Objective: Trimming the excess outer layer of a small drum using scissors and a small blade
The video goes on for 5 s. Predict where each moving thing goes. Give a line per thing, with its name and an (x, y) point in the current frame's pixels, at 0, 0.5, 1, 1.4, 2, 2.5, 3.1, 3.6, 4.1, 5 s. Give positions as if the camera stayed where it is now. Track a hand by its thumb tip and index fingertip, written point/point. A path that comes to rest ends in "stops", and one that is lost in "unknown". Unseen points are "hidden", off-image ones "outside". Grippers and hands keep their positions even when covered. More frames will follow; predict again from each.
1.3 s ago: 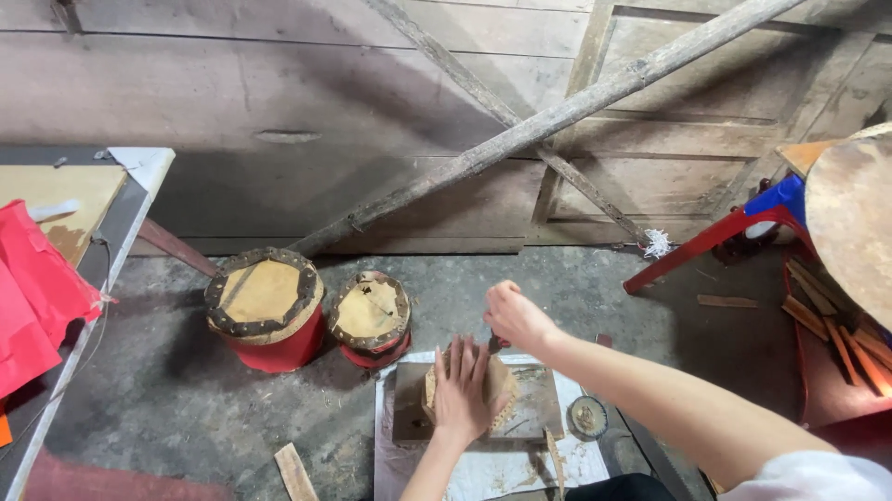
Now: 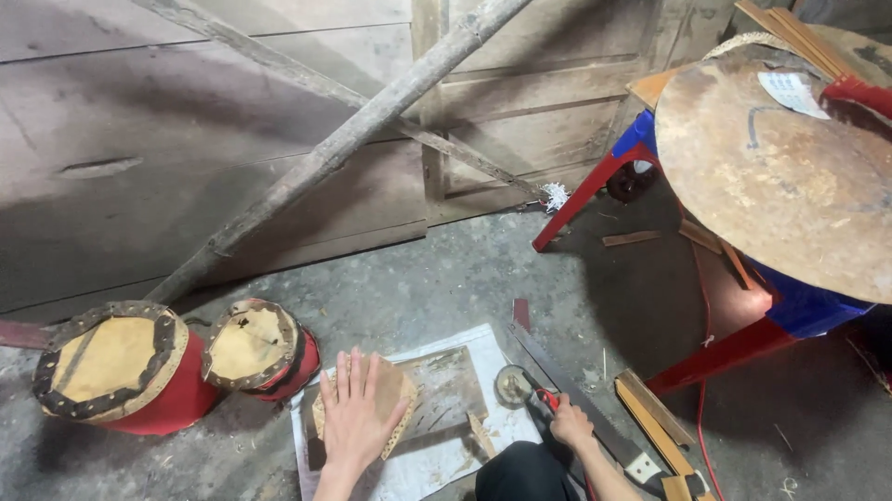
red-handled scissors: (548, 398) (551, 404) outside outside hidden hidden hidden hidden hidden hidden
long perforated tan strip: (481, 436) (481, 436) (481, 436) (481, 436) (481, 436) (481, 436) (485, 432) (509, 419) (410, 399) (397, 373)
left hand: (405, 402)/(371, 355) (404, 401)/(370, 354) (399, 398)/(367, 351) (396, 398)/(366, 353) (357, 376)/(333, 342) (331, 394)/(324, 365) (332, 403)/(316, 360) (335, 404)/(322, 356) (368, 392)/(370, 370) (359, 352)/(361, 344)
right hand: (555, 415)/(559, 403) (561, 423)/(557, 404) outside outside/(621, 498) (470, 389)/(468, 364) (459, 388)/(460, 374) (479, 434)/(500, 426) (501, 408)/(511, 366) (422, 426)/(421, 388) (409, 379)/(399, 368)

